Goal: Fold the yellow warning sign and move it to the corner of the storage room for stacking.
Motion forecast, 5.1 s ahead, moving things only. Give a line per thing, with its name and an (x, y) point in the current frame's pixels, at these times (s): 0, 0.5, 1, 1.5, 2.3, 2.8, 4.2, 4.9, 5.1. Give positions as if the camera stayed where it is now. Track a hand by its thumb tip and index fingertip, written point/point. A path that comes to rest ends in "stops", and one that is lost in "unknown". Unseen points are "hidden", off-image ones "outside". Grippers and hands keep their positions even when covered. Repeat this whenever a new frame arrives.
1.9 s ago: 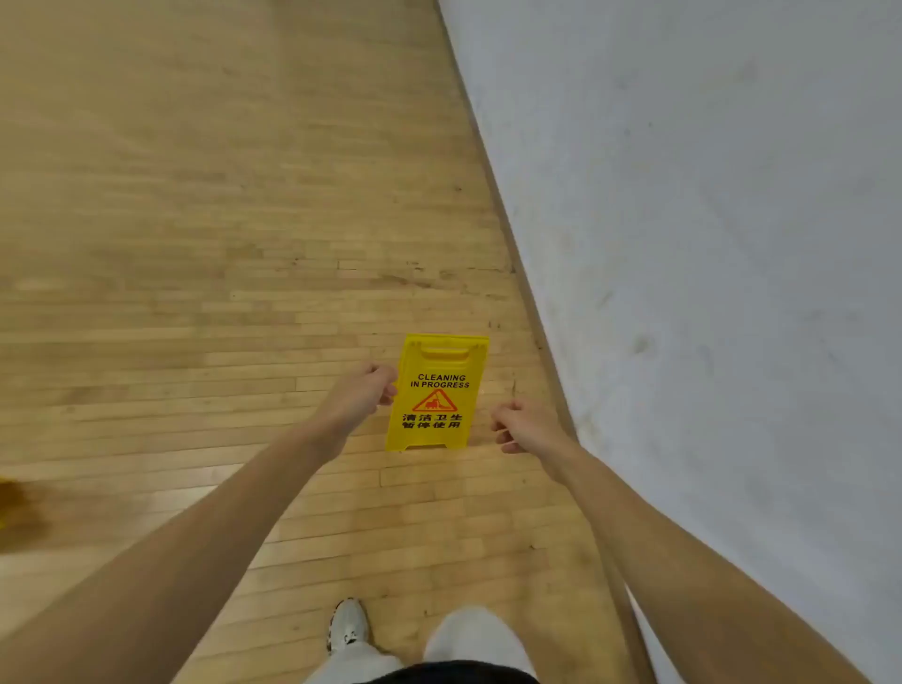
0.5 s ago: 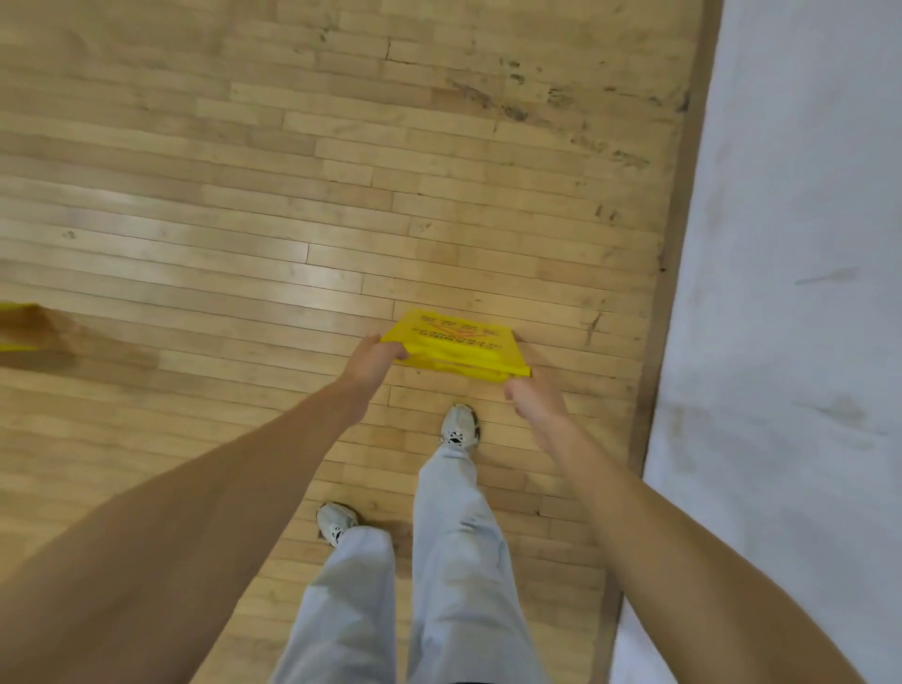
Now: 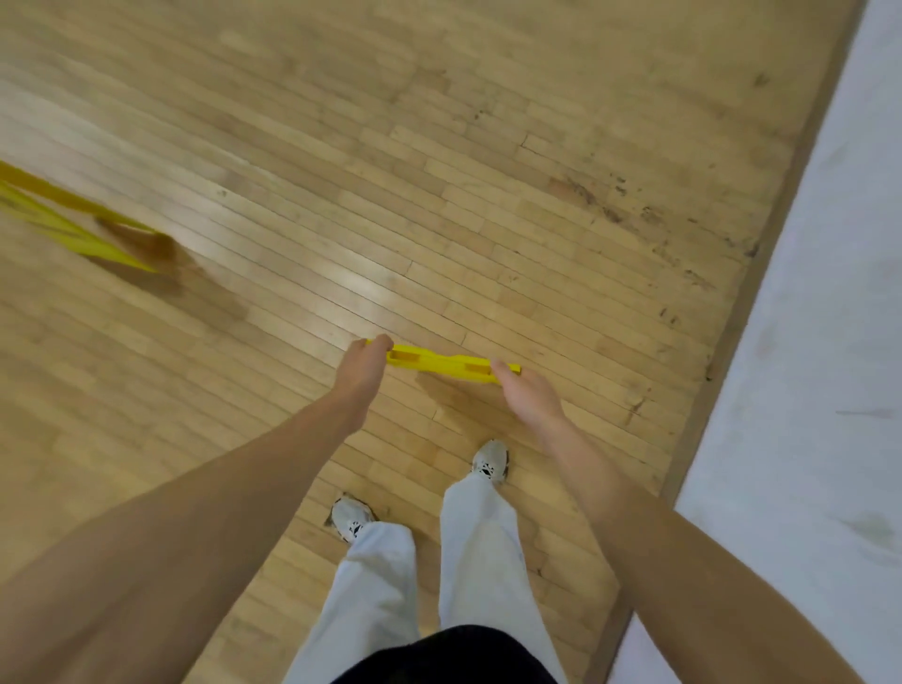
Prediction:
yellow 'Cleaning in Progress' sign: (443, 364) (4, 449) outside outside outside outside outside outside outside
yellow 'No Parking' sign: (63, 219) (63, 219) (63, 219) (63, 219) (63, 219) (63, 219) (1, 172) outside (1, 217)
left hand: (392, 339)/(394, 351) outside outside outside outside outside outside outside outside
right hand: (498, 354)/(503, 391) (86, 354)/(148, 386) outside outside outside outside outside outside outside

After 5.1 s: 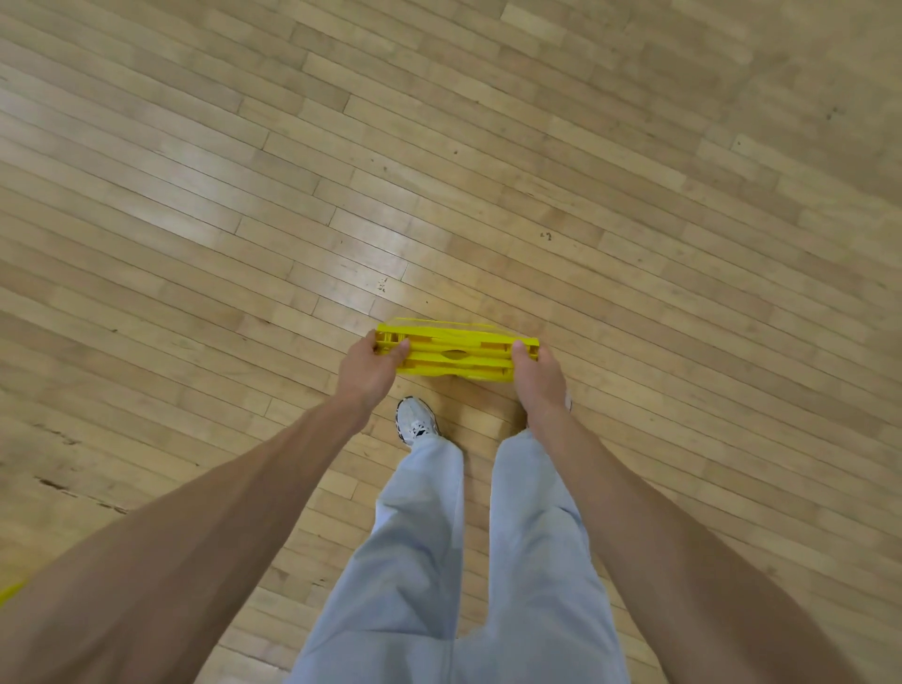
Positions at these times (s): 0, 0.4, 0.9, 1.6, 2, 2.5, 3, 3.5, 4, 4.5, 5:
yellow 'Cleaning in Progress' sign: (455, 365) (483, 402) (677, 604) outside outside outside outside outside outside outside outside
yellow 'No Parking' sign: (458, 338) (482, 359) (618, 448) outside outside outside outside outside outside outside outside
left hand: (405, 336)/(403, 342) (432, 353)/(431, 360) (661, 536)/(624, 522) outside outside outside outside outside outside outside outside
right hand: (519, 341)/(522, 340) (548, 388)/(536, 404) (786, 616)/(737, 589) outside outside outside outside outside outside outside outside

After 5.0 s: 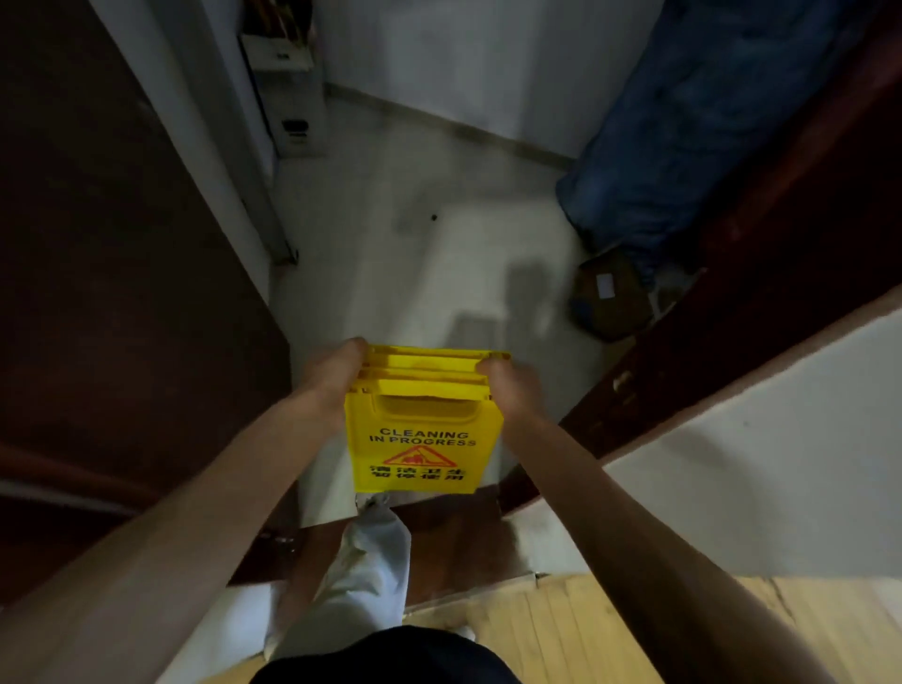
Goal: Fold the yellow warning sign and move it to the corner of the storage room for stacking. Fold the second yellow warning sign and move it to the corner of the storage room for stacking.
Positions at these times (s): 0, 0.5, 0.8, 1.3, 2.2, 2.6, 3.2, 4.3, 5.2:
yellow 'Cleaning in Progress' sign: (421, 437) (443, 348) (467, 311) (523, 285) (593, 345) (588, 369) (568, 402) (572, 423) (572, 423)
yellow 'No Parking' sign: (428, 361) (443, 225) (488, 190) (574, 166) (668, 231) (673, 270) (643, 333) (661, 383) (661, 383)
left hand: (366, 346)/(371, 356) (406, 209)/(404, 223) (456, 167)/(450, 184) (556, 136)/(550, 147) (681, 208)/(667, 216) (695, 253)/(690, 249) (661, 321)/(664, 320) (691, 363)/(682, 366) (447, 312)/(430, 329)
right hand: (478, 369)/(475, 376) (487, 240)/(485, 249) (527, 202)/(529, 220) (598, 192)/(594, 206) (656, 253)/(646, 262) (640, 290)/(632, 295) (601, 338)/(600, 348) (612, 378)/(618, 380) (344, 328)/(351, 346)

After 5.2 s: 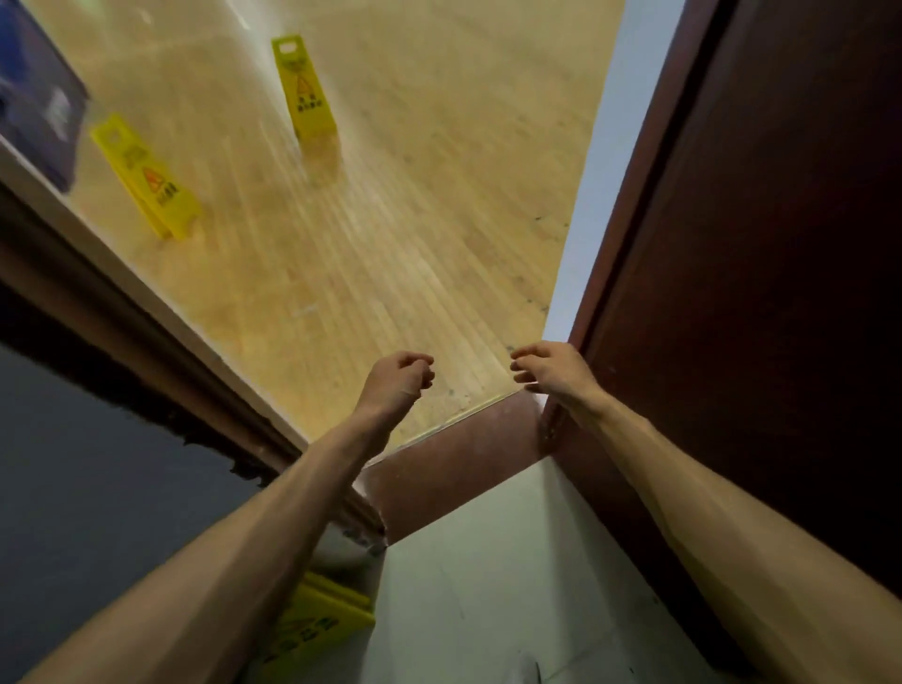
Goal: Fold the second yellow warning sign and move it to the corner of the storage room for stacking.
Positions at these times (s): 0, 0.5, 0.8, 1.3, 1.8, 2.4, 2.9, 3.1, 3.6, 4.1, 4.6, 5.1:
left hand: (422, 368)/(436, 364) (434, 243)/(444, 239) (377, 177)/(388, 175) (346, 108)/(354, 108) (349, 41)/(356, 39) (299, 18)/(304, 22) outside/(298, 0) outside outside outside outside outside
right hand: (516, 364)/(505, 361) (502, 248)/(493, 250) (442, 180)/(438, 185) (390, 117)/(387, 121) (377, 46)/(374, 51) (327, 25)/(325, 31) (324, 5)/(322, 9) outside outside outside outside outside/(285, 3)

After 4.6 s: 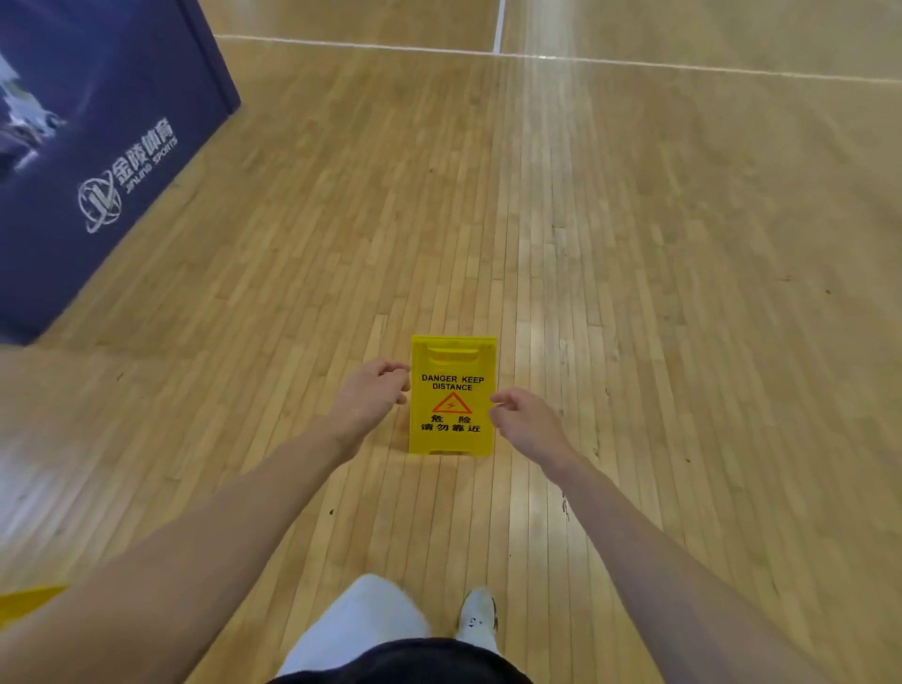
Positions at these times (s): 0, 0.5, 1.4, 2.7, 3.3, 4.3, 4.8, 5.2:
yellow 'Danger Keep Distance' sign: (452, 395) (452, 395) (450, 388) (176, 524) outside outside outside outside
left hand: (402, 372)/(412, 367) (405, 308)/(412, 309) (430, 333)/(425, 334) outside outside outside outside outside
right hand: (490, 405)/(486, 397) (478, 332)/(478, 332) (483, 346)/(490, 348) (92, 487)/(117, 493) outside outside outside outside

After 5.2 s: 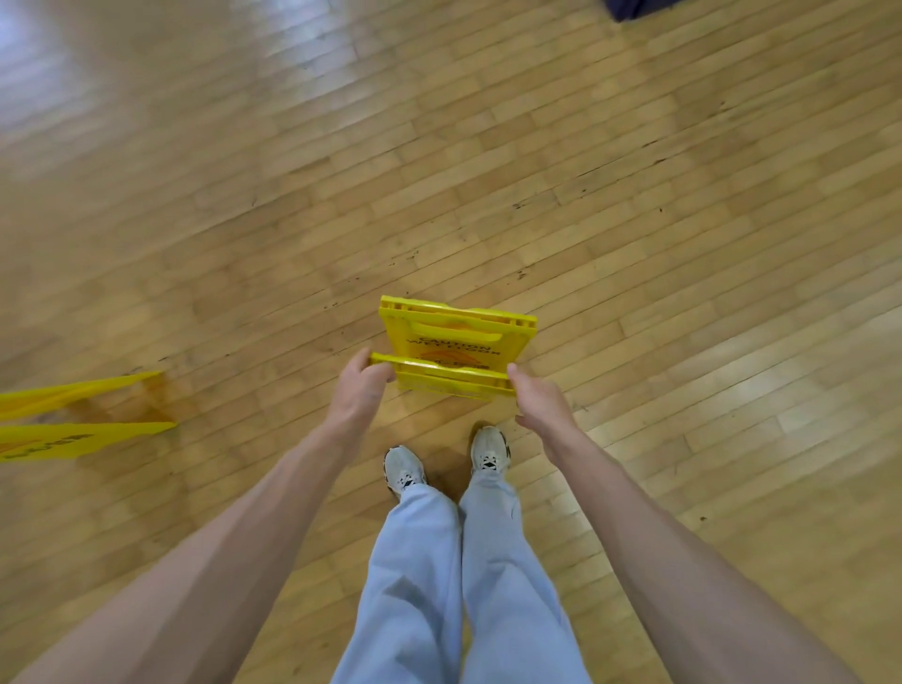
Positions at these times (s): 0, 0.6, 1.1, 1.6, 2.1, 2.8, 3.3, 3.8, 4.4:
yellow 'Danger Keep Distance' sign: (447, 377) (453, 363) (442, 439) (391, 436) (81, 648) outside outside outside hidden
yellow 'Caution Wet Floor' sign: (455, 334) (464, 322) (454, 390) (416, 377) (220, 443) outside outside outside outside
left hand: (392, 375)/(401, 360) (400, 289)/(369, 314) (386, 385)/(375, 385) (292, 401)/(301, 417) outside outside unknown
right hand: (507, 360)/(508, 386) (523, 307)/(529, 336) (507, 401)/(505, 412) (444, 364)/(442, 386) (32, 522)/(108, 484) outside outside unknown

